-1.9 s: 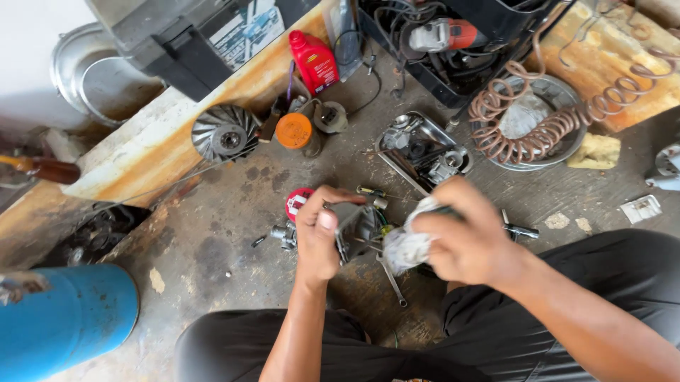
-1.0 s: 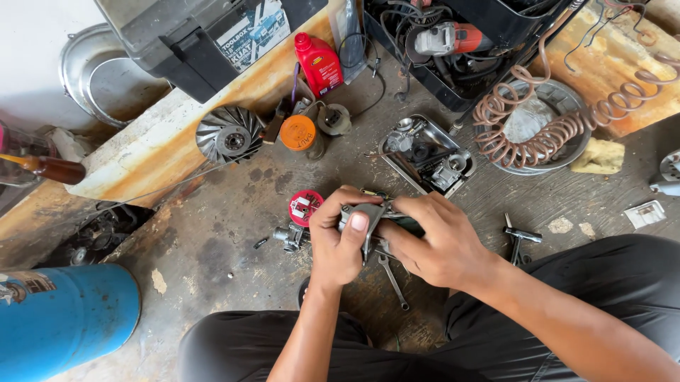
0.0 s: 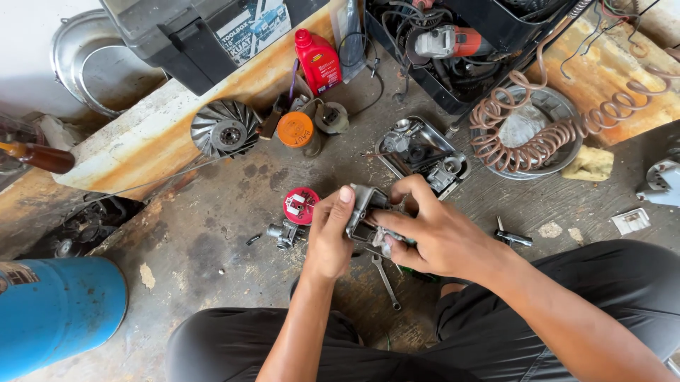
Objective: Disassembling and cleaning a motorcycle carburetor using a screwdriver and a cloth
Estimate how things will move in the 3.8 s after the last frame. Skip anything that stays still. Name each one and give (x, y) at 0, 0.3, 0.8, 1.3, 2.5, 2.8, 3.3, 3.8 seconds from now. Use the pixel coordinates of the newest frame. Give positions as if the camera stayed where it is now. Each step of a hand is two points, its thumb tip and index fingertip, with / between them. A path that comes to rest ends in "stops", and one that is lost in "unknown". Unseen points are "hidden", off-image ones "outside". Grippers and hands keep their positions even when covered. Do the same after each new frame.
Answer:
gray metal carburetor float bowl: (367, 215) (370, 216) (368, 218) (364, 226) (351, 210) (352, 207) stops
dirty white and teal cloth: (387, 240) (384, 255) (393, 234) (383, 267) (390, 255) (385, 254) (372, 238) (385, 219)
left hand: (345, 190)/(370, 204) (356, 184)/(371, 212) (354, 183)/(373, 214) (345, 196)/(364, 216) (327, 200)/(362, 177) (322, 198)/(356, 165) (325, 191)/(357, 176) (317, 197)/(352, 177)
right hand: (394, 238)/(375, 222) (390, 241)/(378, 226) (393, 234)/(378, 223) (395, 246)/(373, 244) (394, 257)/(404, 248) (398, 252)/(398, 238) (380, 233)/(365, 225) (379, 224)/(361, 218)

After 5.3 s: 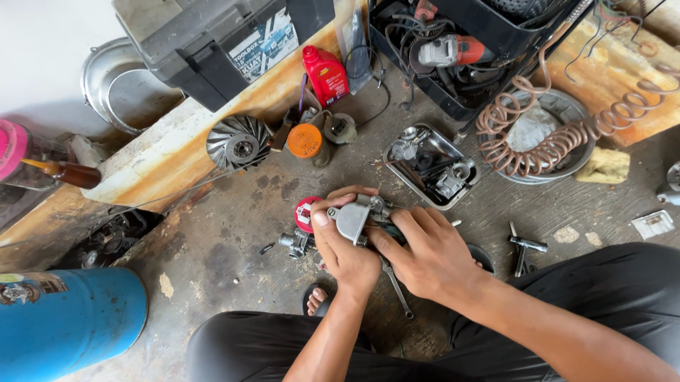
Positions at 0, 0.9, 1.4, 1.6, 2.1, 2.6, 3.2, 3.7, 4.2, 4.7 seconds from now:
gray metal carburetor float bowl: (356, 219) (344, 225) (357, 220) (354, 217) (364, 211) (370, 208) (373, 208) (374, 208) (371, 207) (363, 213)
dirty white and teal cloth: (391, 230) (418, 233) (404, 222) (401, 232) (401, 239) (402, 241) (398, 221) (401, 219) stops
left hand: (318, 216)/(354, 202) (305, 220)/(345, 207) (320, 206)/(363, 196) (318, 206)/(360, 196) (334, 195)/(371, 191) (339, 190)/(373, 191) (349, 191)/(366, 192) (348, 196)/(371, 200) (345, 198)/(369, 199) (332, 215)/(355, 193)
right hand: (392, 235)/(372, 230) (404, 245)/(425, 231) (392, 230)/(386, 230) (393, 224)/(387, 209) (392, 225)/(380, 227) (394, 221)/(385, 212) (394, 240)/(373, 237) (395, 237)/(383, 229) (391, 232)/(387, 231) (404, 221)/(385, 234)

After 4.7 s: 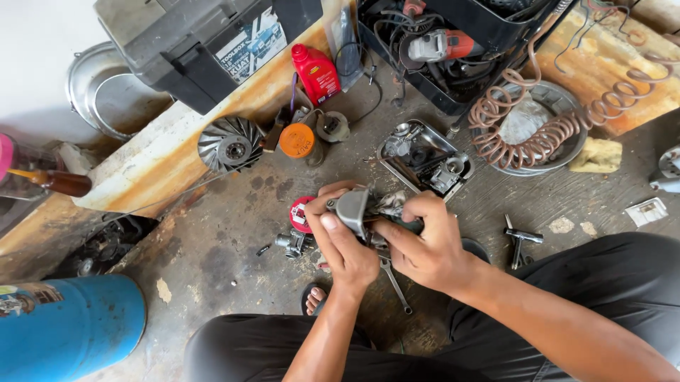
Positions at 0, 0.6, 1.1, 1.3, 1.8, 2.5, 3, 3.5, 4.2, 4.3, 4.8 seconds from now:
gray metal carburetor float bowl: (355, 212) (337, 216) (346, 221) (344, 223) (332, 217) (349, 220) (353, 222) (359, 228) (358, 225) (357, 226) (355, 231)
dirty white and teal cloth: (396, 212) (428, 223) (408, 222) (401, 220) hidden hidden hidden hidden hidden hidden (400, 250)
left hand: (324, 216)/(347, 192) (297, 219)/(323, 199) (310, 220)/(341, 200) (306, 219)/(340, 203) (291, 203)/(322, 193) (310, 202)/(341, 193) (309, 205)/(353, 198) (317, 205)/(362, 200) (298, 215)/(372, 194) (300, 213)/(375, 194) (327, 212)/(368, 191)
right hand: (398, 218)/(380, 232) (405, 227)/(402, 217) (388, 238)/(369, 237) (384, 233)/(359, 233) (419, 219)/(395, 199) (402, 241)/(384, 214) (402, 244)/(388, 220) (399, 255)/(392, 241) (386, 249)/(391, 210) (384, 249)/(389, 212) (377, 266)/(350, 260)

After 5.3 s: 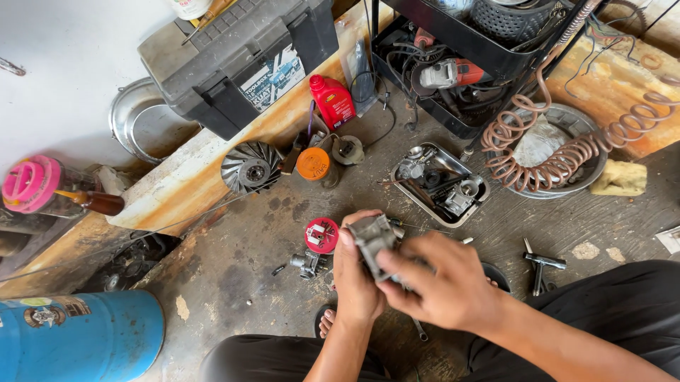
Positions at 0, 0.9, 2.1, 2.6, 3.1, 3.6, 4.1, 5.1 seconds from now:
gray metal carburetor float bowl: (376, 244) (387, 252) (344, 218) (338, 224) (344, 225) (351, 238) (358, 245) (359, 231)
dirty white and teal cloth: (412, 271) (374, 273) (412, 246) (428, 231) stops
screwdriver with black and yellow handle: (385, 227) (385, 227) (385, 227) (381, 212) (367, 184) (251, 246) (309, 256) (280, 268)
left hand: (344, 233)/(377, 213) (352, 253)/(371, 224) (313, 215)/(329, 200) (307, 217)/(323, 197) (315, 219)/(332, 195) (318, 224)/(342, 209) (328, 229)/(351, 214) (318, 229)/(350, 204)
right hand: (385, 275)/(382, 253) (409, 285)/(413, 235) (441, 232)/(441, 232) (414, 225)/(418, 217) (427, 200)/(424, 184) (451, 225)/(486, 214) (411, 267)/(434, 259) (413, 270)/(427, 269)

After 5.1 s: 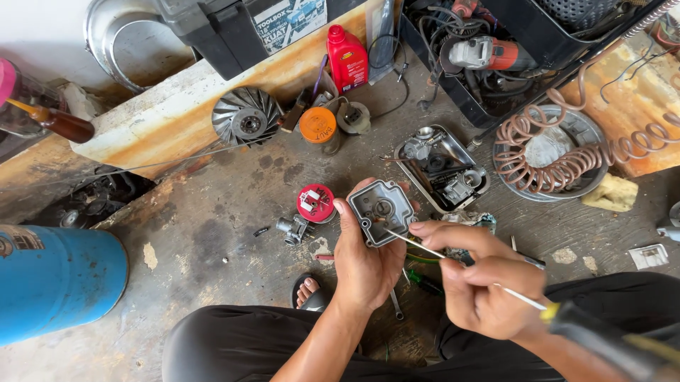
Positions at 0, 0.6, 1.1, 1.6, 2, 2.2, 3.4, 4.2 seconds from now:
gray metal carburetor float bowl: (381, 212) (384, 214) (383, 219) (382, 221) (382, 224) (381, 223) (374, 231) (372, 229)
screwdriver with black and yellow handle: (543, 309) (513, 297) (517, 309) (514, 329) (534, 325) (523, 330) (510, 369) (528, 354)
left hand: (335, 203)/(375, 181) (338, 205)/(380, 183) (340, 208)/(375, 183) (335, 207)/(373, 183) (338, 210)/(373, 186) (337, 210)/(372, 185) (329, 226)/(363, 194) (328, 220)/(360, 192)
right hand: (444, 266)/(471, 270) (434, 251)/(457, 263) (431, 261)/(457, 271) (422, 268)/(452, 281) (434, 272)/(450, 281) (425, 268)/(449, 282) (410, 294)/(425, 303) (412, 289)/(439, 301)

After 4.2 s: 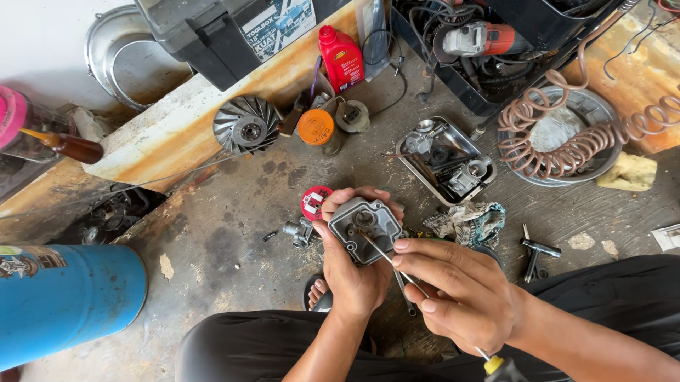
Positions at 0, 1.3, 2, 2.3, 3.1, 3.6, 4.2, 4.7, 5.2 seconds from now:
gray metal carburetor float bowl: (364, 230) (370, 235) (376, 233) (375, 230) (376, 229) (377, 228) (376, 230) (360, 196) (359, 184)
screwdriver with black and yellow handle: (489, 360) (518, 373) (495, 343) (518, 309) (527, 314) (503, 321) (509, 328) (609, 280) (609, 257)
left hand: (319, 224)/(350, 194) (324, 241)/(358, 193) (335, 236)/(365, 183) (338, 231)/(364, 179) (335, 227)/(364, 177) (336, 220)/(371, 184) (337, 233)/(364, 183) (386, 204)/(379, 171) (392, 194)/(361, 158)
right hand: (408, 288)/(435, 299) (424, 294)/(450, 308) (412, 271)/(446, 281) (429, 253)/(445, 268) (434, 259)/(457, 269) (417, 259)/(448, 269) (420, 262)/(451, 274) (490, 217)/(518, 227) (499, 205)/(532, 197)

